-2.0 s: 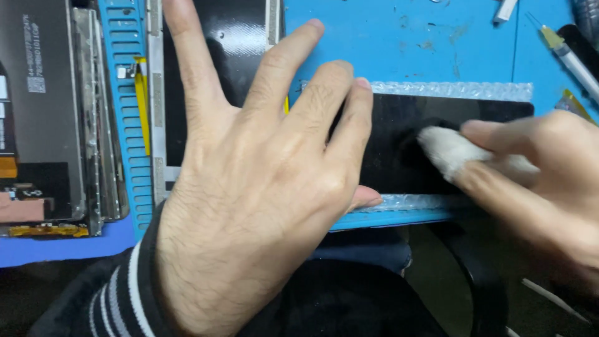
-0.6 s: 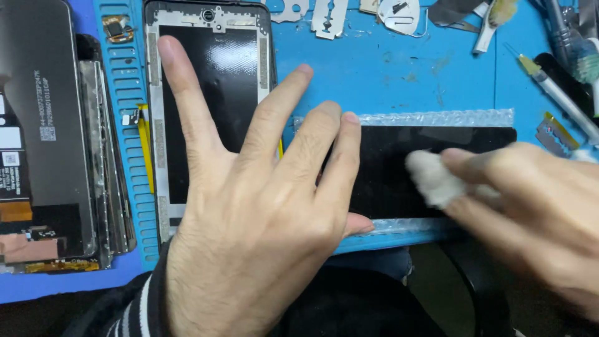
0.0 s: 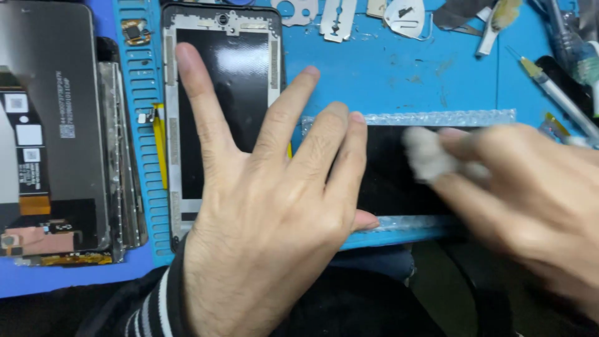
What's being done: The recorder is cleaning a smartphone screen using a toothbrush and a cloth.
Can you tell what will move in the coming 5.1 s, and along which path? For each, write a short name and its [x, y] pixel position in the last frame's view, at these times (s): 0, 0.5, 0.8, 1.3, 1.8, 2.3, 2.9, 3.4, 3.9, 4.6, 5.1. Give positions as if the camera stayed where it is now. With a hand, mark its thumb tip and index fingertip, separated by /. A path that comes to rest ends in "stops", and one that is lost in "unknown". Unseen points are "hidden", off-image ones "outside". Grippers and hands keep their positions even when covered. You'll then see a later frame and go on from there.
white cleaning cloth: [429, 155] [430, 155] [388, 166] [395, 176] [399, 174] [402, 174] [409, 197] [412, 194] [424, 194] [397, 179] [394, 184]
left hand: [378, 223]/[350, 114] [381, 224]/[350, 111] [378, 224]/[346, 109] [374, 217]/[340, 117] [359, 205]/[326, 111] [359, 202]/[325, 114] [360, 193]/[320, 113] [363, 193]/[321, 110] [342, 185]/[321, 108] [336, 177]/[321, 109] [318, 155]/[317, 116]
right hand: [442, 196]/[405, 149] [452, 203]/[403, 148] [430, 188]/[399, 154] [436, 206]/[406, 170] [432, 184]/[410, 162] [437, 180]/[420, 177] [428, 208]/[411, 189] [436, 213]/[407, 183] [433, 207]/[450, 183] [429, 198]/[432, 184] [423, 205]/[419, 178]

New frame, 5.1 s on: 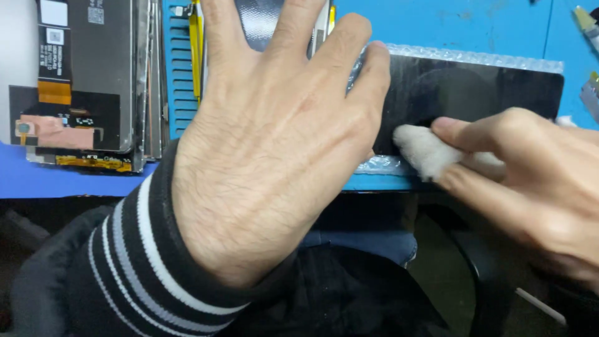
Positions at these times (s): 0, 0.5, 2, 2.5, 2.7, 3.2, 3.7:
white cleaning cloth: [427, 152] [412, 148] [407, 140] [411, 136] [445, 124] [435, 125] [442, 125]
left hand: [366, 93]/[372, 48] [364, 109]/[364, 52] [374, 153]/[373, 59] [361, 128]/[369, 66] [359, 112]/[367, 69] [363, 105]/[374, 70] [359, 110]/[366, 75]
right hand: [455, 175]/[455, 146] [450, 176]/[424, 145] [455, 172]/[420, 128] [451, 173]/[429, 145] [458, 173]/[419, 125] [450, 175]/[431, 147] [464, 175]/[437, 137]

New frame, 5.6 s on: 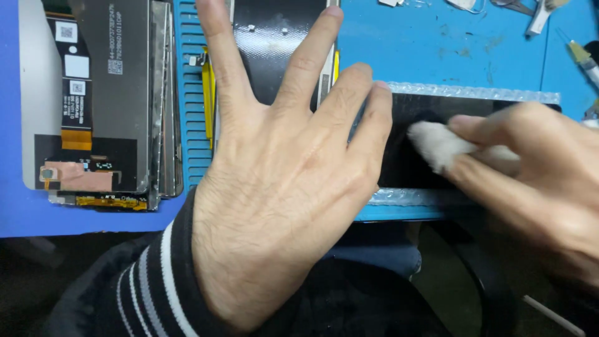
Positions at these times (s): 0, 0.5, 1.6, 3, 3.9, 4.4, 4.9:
white cleaning cloth: [440, 145] [437, 143] [470, 137] [425, 140] [447, 149] [437, 146] [438, 132]
left hand: [363, 119]/[370, 89] [375, 108]/[374, 86] [377, 107]/[374, 88] [341, 194]/[361, 158] [425, 235]/[447, 226] [423, 234]/[441, 210] [414, 219]/[440, 194]
right hand: [451, 157]/[443, 137] [472, 160]/[471, 131] [480, 168]/[451, 128] [459, 177]/[428, 146] [464, 179]/[426, 138] [462, 181]/[416, 134] [473, 154]/[425, 118]

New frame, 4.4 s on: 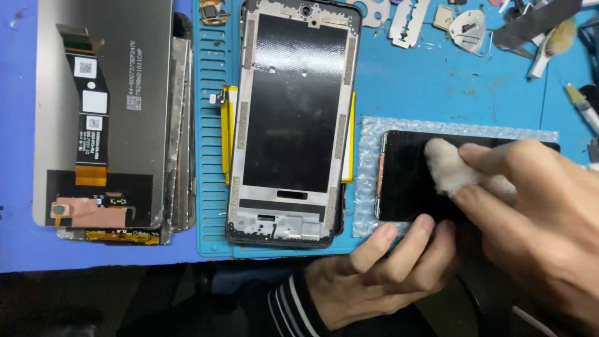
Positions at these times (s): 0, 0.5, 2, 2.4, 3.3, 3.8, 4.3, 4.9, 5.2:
white cleaning cloth: [451, 168] [451, 153] [440, 159] [473, 158] [436, 162] [439, 159] [446, 162] [448, 154] [423, 148]
left hand: [437, 250]/[455, 228] [428, 236]/[455, 213] [435, 227]/[464, 212] [445, 228]/[467, 211] [426, 234]/[454, 212] [428, 239]/[452, 216] [420, 230]/[441, 211] [430, 235]/[449, 214] [425, 233]/[448, 212]
right hand: [475, 201]/[432, 156] [484, 175]/[440, 140] [451, 170]/[466, 156] [473, 182]/[447, 140] [473, 184]/[425, 147] [477, 177]/[429, 143] [477, 209]/[448, 160] [484, 187]/[440, 147] [468, 178]/[420, 139]

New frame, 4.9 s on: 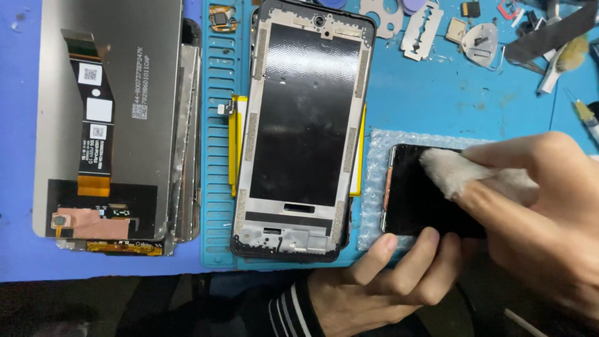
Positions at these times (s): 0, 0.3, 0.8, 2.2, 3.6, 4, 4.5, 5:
white cleaning cloth: [452, 171] [429, 166] [431, 168] [434, 163] [425, 163] [453, 178] [449, 172] [430, 167]
right hand: [487, 206]/[445, 164] [474, 198]/[428, 158] [481, 205]/[432, 164] [487, 193]/[443, 165] [459, 190]/[457, 162] [445, 192]/[465, 164] [448, 194]/[457, 165] [466, 195]/[439, 174]

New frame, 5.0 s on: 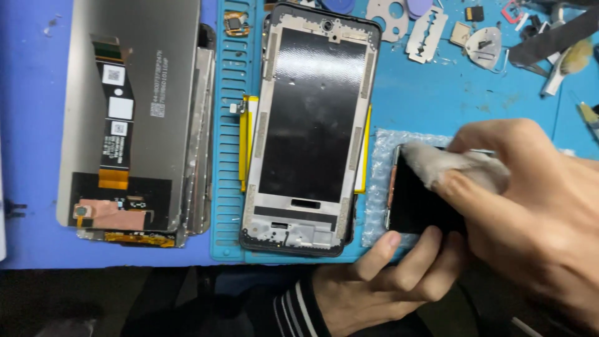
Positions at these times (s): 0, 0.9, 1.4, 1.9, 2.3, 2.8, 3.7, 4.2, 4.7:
white cleaning cloth: [433, 164] [432, 163] [423, 170] [420, 172] [424, 164] [428, 167] [426, 157] [431, 173] [447, 162]
right hand: [469, 192]/[443, 171] [470, 195]/[425, 166] [466, 214]/[421, 166] [459, 206]/[431, 175] [471, 205]/[426, 169] [465, 188]/[437, 172] [474, 192]/[429, 160] [458, 201]/[448, 181] [483, 185]/[453, 169]

